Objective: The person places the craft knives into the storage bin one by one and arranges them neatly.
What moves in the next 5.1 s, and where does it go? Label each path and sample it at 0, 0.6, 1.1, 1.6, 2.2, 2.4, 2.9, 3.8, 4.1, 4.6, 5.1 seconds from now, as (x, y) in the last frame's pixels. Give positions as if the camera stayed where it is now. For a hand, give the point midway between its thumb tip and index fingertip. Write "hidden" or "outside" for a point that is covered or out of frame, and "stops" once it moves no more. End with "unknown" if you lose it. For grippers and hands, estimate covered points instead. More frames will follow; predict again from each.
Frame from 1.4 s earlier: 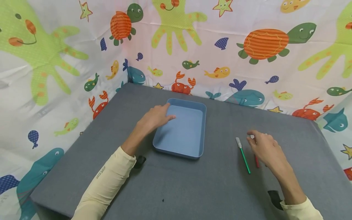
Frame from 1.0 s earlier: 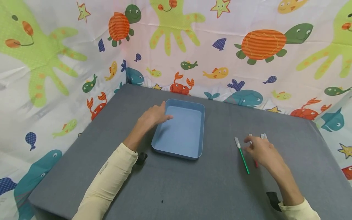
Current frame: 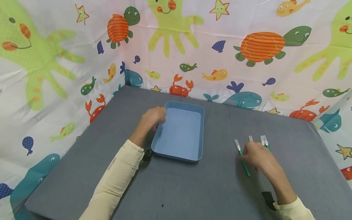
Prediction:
green craft knife: (242, 158) (242, 158) (242, 158) (242, 158) (240, 150) (237, 145) (227, 137) (195, 131) (184, 134) (168, 138) (161, 138)
right hand: (242, 157) (243, 160) (244, 159) (245, 159) (242, 153) (239, 150) (228, 139) (198, 133) (184, 136) (170, 140) (162, 139)

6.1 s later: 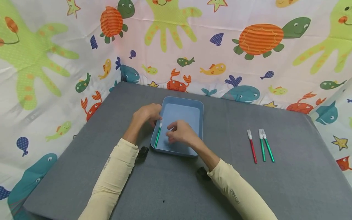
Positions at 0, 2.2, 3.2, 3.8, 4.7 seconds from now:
green craft knife: (268, 145) hidden (261, 135) (237, 129) (199, 125)

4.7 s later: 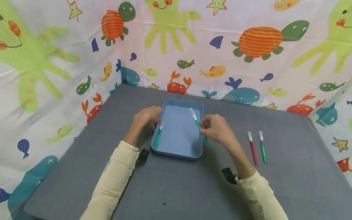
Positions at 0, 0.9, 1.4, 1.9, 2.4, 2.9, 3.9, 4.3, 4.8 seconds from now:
green craft knife: (199, 126) (176, 130) (169, 134) (164, 137) (160, 137) stops
right hand: (202, 128) (178, 131) (169, 135) (165, 136) (163, 136) (165, 137) (180, 127) (190, 126) (205, 122)

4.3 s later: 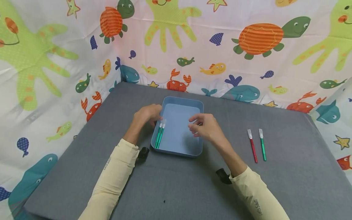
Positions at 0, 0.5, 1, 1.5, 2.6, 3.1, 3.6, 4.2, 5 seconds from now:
green craft knife: (262, 145) (262, 145) (262, 145) (262, 145) (262, 145) (263, 145) (263, 143) (256, 134) (223, 126)
right hand: (190, 124) (205, 120) (224, 117) (243, 118) (264, 141) (264, 147) (263, 146) (255, 136) (223, 126)

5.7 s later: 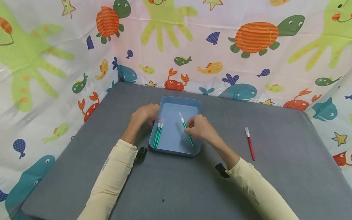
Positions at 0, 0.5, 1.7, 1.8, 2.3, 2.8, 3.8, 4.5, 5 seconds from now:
green craft knife: (186, 129) (173, 134) (161, 135) stops
right hand: (187, 129) (175, 135) (167, 136) (168, 135) (183, 127) (199, 124) (228, 129) (251, 139) (251, 146)

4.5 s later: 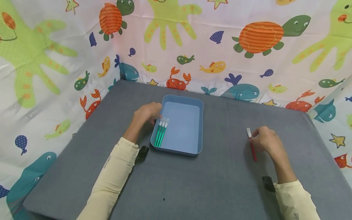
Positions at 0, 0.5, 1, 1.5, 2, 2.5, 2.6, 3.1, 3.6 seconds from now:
red craft knife: (252, 145) (252, 144) (253, 144) (248, 138) (233, 131) (206, 127) (201, 128) (182, 131) (170, 134)
right hand: (253, 140) (253, 146) (254, 145) (249, 142) (233, 132) (207, 127) (202, 128) (185, 133) (175, 134)

